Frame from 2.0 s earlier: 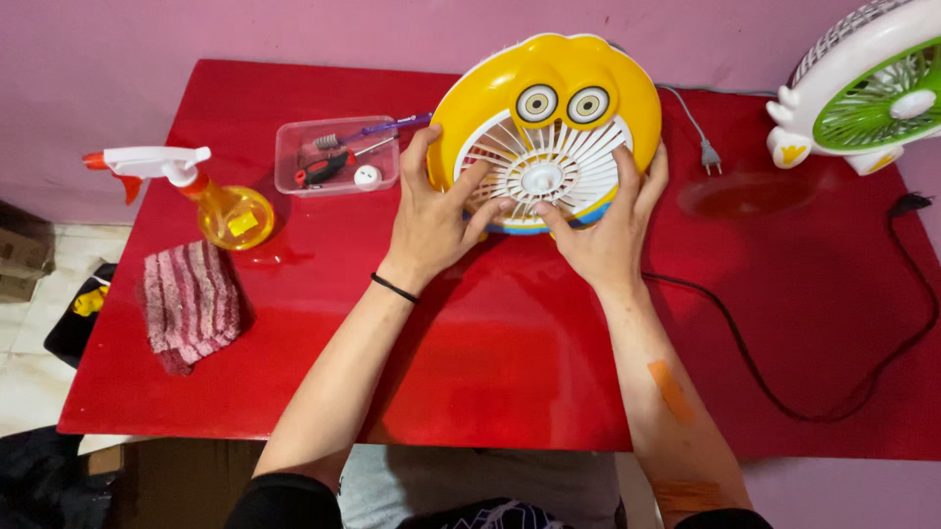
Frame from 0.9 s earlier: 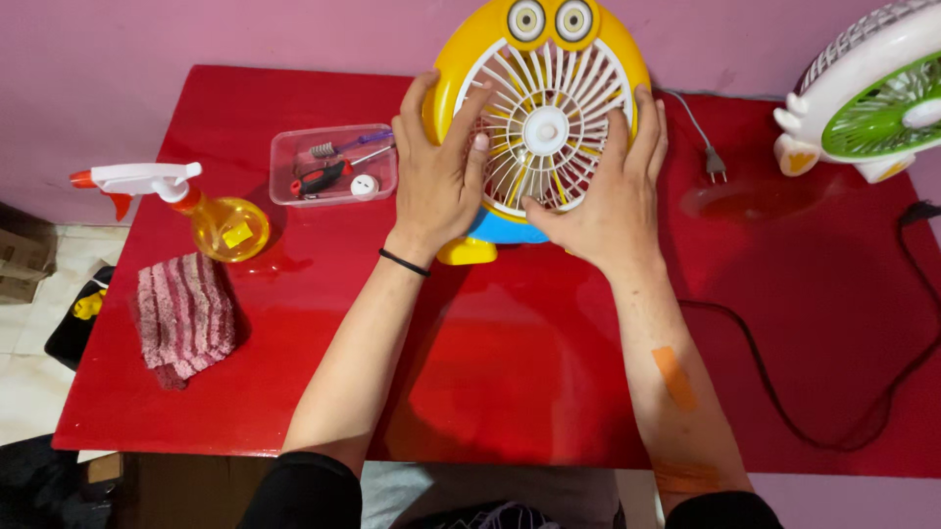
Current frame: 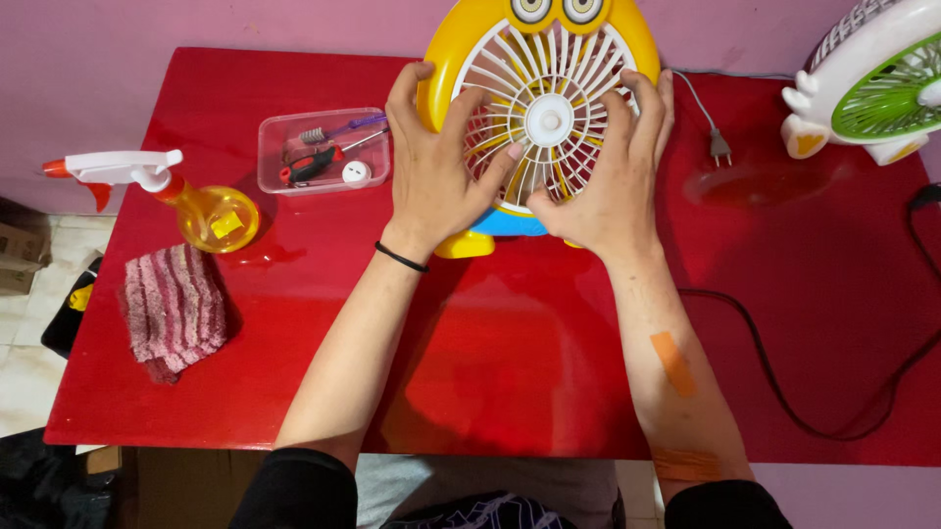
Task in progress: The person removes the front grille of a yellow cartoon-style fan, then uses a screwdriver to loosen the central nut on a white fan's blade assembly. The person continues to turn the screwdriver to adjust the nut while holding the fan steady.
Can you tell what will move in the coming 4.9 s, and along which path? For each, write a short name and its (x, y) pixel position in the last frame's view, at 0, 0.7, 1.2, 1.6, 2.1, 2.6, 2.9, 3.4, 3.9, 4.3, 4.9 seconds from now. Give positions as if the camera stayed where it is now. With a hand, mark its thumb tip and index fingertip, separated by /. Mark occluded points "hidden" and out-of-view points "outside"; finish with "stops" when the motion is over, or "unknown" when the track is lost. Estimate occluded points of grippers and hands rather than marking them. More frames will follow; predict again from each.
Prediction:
round white fan grille: (548, 119) (557, 122) (558, 121) (559, 120) (580, 152) (571, 222) (559, 222) (584, 229) (728, 262) (814, 283) (831, 285)
yellow cartoon fan front housing: (540, 106) (546, 111) (547, 109) (544, 107) (548, 109) (543, 125) (539, 133) (569, 162) stops
white fan body with blades: hidden hidden hidden hidden (512, 100) (520, 119) (522, 134) (560, 174) stops
left hand: (517, 148)/(481, 96) (530, 152)/(496, 103) (531, 152)/(491, 97) (531, 160)/(486, 104) (492, 151)/(447, 67) (449, 137)/(424, 99) (449, 149)/(422, 121) (457, 233)/(422, 167) (626, 261)/(631, 217) (738, 253)/(747, 240) (749, 251)/(756, 237)
right hand: (543, 179)/(604, 91) (555, 174)/(614, 95) (561, 173)/(617, 97) (570, 174)/(615, 90) (580, 205)/(633, 131) (566, 260)/(626, 204) (555, 258)/(613, 201) (568, 269)/(640, 204) (692, 308)/(786, 252) (778, 320)/(866, 288) (794, 317)/(867, 301)

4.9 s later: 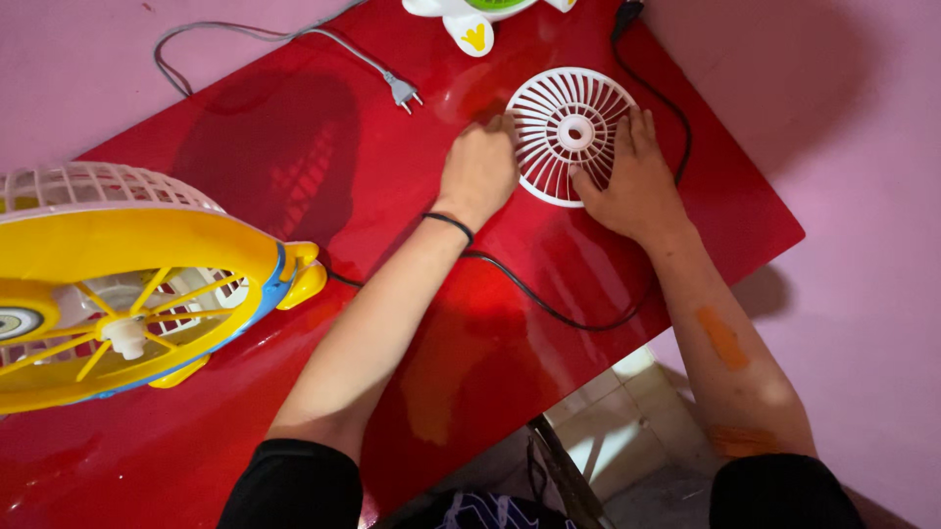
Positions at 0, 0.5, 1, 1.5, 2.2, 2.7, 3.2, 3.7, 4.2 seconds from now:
round white fan grille: (573, 135) (585, 116) (615, 84) stops
yellow cartoon fan front housing: (118, 301) (118, 301) (32, 279) (17, 325) (35, 318) (12, 321) (84, 278) (103, 289) (77, 304)
white fan body with blades: (125, 287) (125, 287) (81, 279) (59, 309) (78, 302) (66, 298) (135, 271) (156, 283) (138, 292)
left hand: (507, 139)/(507, 121) (438, 309)/(418, 285) (123, 307)/outside (70, 335)/outside (100, 348)/outside (65, 344)/outside (133, 311)/(11, 308) (125, 316)/(10, 324) (116, 325)/outside
right hand: (579, 173)/(628, 119) (557, 154)/(589, 102) (262, 184)/(251, 113) (254, 208)/(236, 139) (272, 182)/(257, 132) (242, 193)/(219, 139) (281, 192)/(283, 140) (293, 208)/(313, 168) (282, 207)/(284, 168)

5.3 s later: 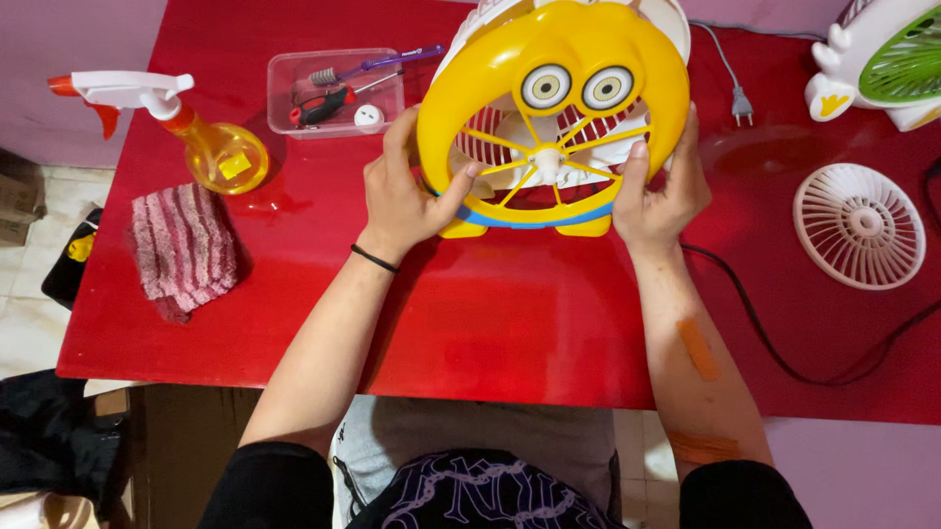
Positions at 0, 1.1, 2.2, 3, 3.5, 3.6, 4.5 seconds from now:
yellow cartoon fan front housing: (551, 125) (756, 186) (727, 204) (767, 207) stops
white fan body with blades: (559, 132) (559, 132) (559, 132) (533, 84) stops
left hand: (476, 167)/(418, 104) (728, 210)/(696, 133) (612, 268)/(606, 239) (432, 99)/(392, 43) (446, 116)/(399, 52) (442, 121)/(404, 60) (449, 140)/(413, 83)
right hand: (644, 143)/(690, 100) (842, 202)/(861, 183) (828, 193)/(836, 191) (661, 77)/(650, 70) (655, 65)/(657, 53) (655, 67)/(654, 60) (416, 170)/(416, 160)

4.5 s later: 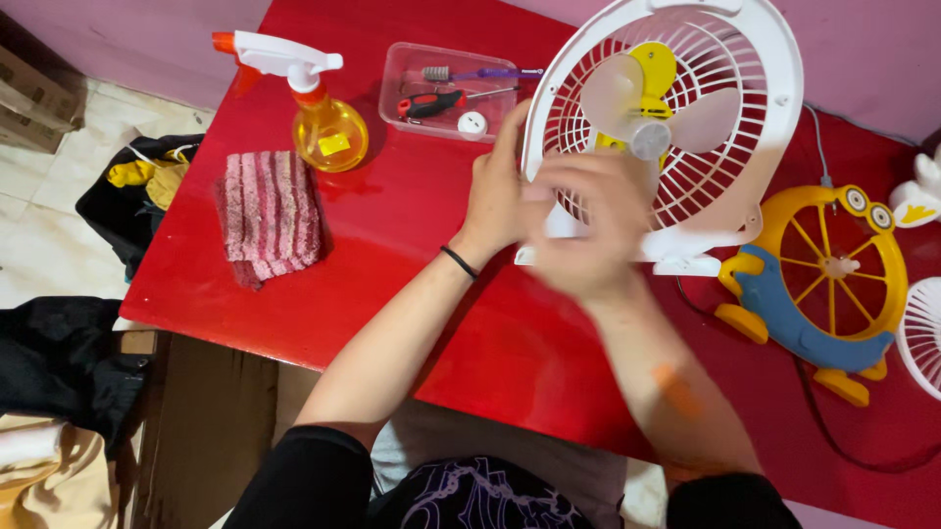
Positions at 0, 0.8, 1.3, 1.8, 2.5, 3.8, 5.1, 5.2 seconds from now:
white fan body with blades: (657, 132) (645, 129) (639, 156) (660, 159) (689, 203) (660, 212) stops
red and black screwdriver: (441, 101) (441, 101) (441, 101) (441, 101) (441, 101) (441, 101) (390, 139) (390, 252)
left hand: (553, 164)/(532, 105) (541, 149)/(516, 97) (547, 159)/(539, 105) (555, 162)/(547, 108) (572, 193)/(571, 144) (441, 166)/(419, 151) (415, 174)/(420, 145) (454, 184)/(442, 124)
right hand: (541, 192)/(549, 184) (289, 125)/(316, 36) (304, 153)/(337, 53) (403, 244)/(424, 244) (404, 323)/(428, 313) (435, 234)/(446, 232) (331, 225)/(352, 164) (382, 317)/(378, 281)

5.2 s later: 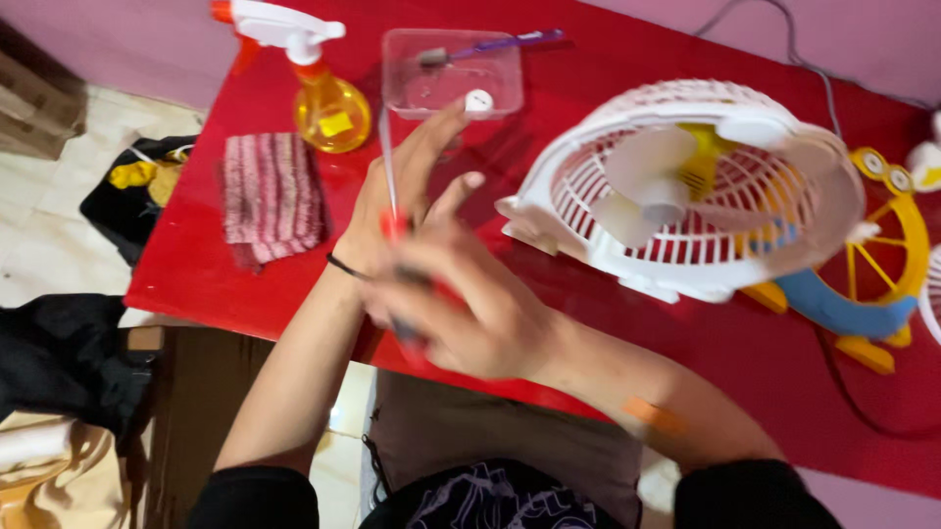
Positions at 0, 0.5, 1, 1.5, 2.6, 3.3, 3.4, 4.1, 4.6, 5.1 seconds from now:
white fan body with blades: (684, 188) (708, 136) (685, 123) (682, 113) (681, 114) (686, 113) (686, 115) (682, 117) (676, 108) (676, 111)
red and black screwdriver: (400, 242) (713, 279) (705, 179) (696, 161) (679, 170) (677, 162) (673, 165) stops
left hand: (463, 172)/(449, 109) (585, 98)/(580, 40) (566, 84)/(552, 42) (553, 99)/(536, 40) (554, 103)/(537, 45) (546, 107)/(538, 56) (547, 107)/(538, 57) (550, 101)/(541, 51) (546, 101)/(532, 40) (546, 102)/(528, 37)
right hand: (392, 312)/(388, 273) (704, 325)/(747, 283) (705, 180)/(727, 166) (683, 168)/(735, 151) (668, 200)/(716, 171) (664, 201)/(715, 159) (665, 195)/(707, 164) (665, 190)/(710, 169) (668, 206)/(688, 190) (658, 198)/(701, 172)

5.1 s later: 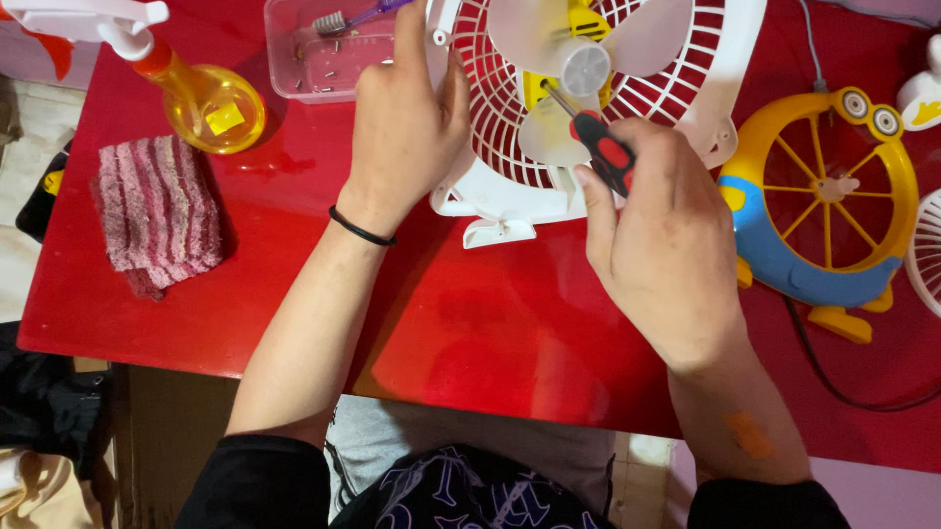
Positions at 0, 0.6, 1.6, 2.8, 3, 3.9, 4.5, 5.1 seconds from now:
white fan body with blades: (591, 68) (593, 67) (600, 77) (635, 98) (639, 97) (595, 81) stops
red and black screwdriver: (593, 135) (601, 132) (566, 164) (587, 156) (591, 158) (731, 142) (804, 126) (633, 144)
left hand: (460, 67)/outside (457, 65)/outside (464, 70)/(434, 8) (475, 98)/(465, 50) (481, 99)/(471, 53) (458, 77)/(429, 35) (456, 81)/(430, 39) (460, 85)/(431, 32)
right hand: (582, 175)/(625, 141) (587, 180)/(642, 127) (576, 177)/(565, 141) (578, 148)/(615, 92) (579, 153)/(618, 98) (752, 88)/(714, 110) (781, 87)/(836, 81) (602, 154)/(655, 135)

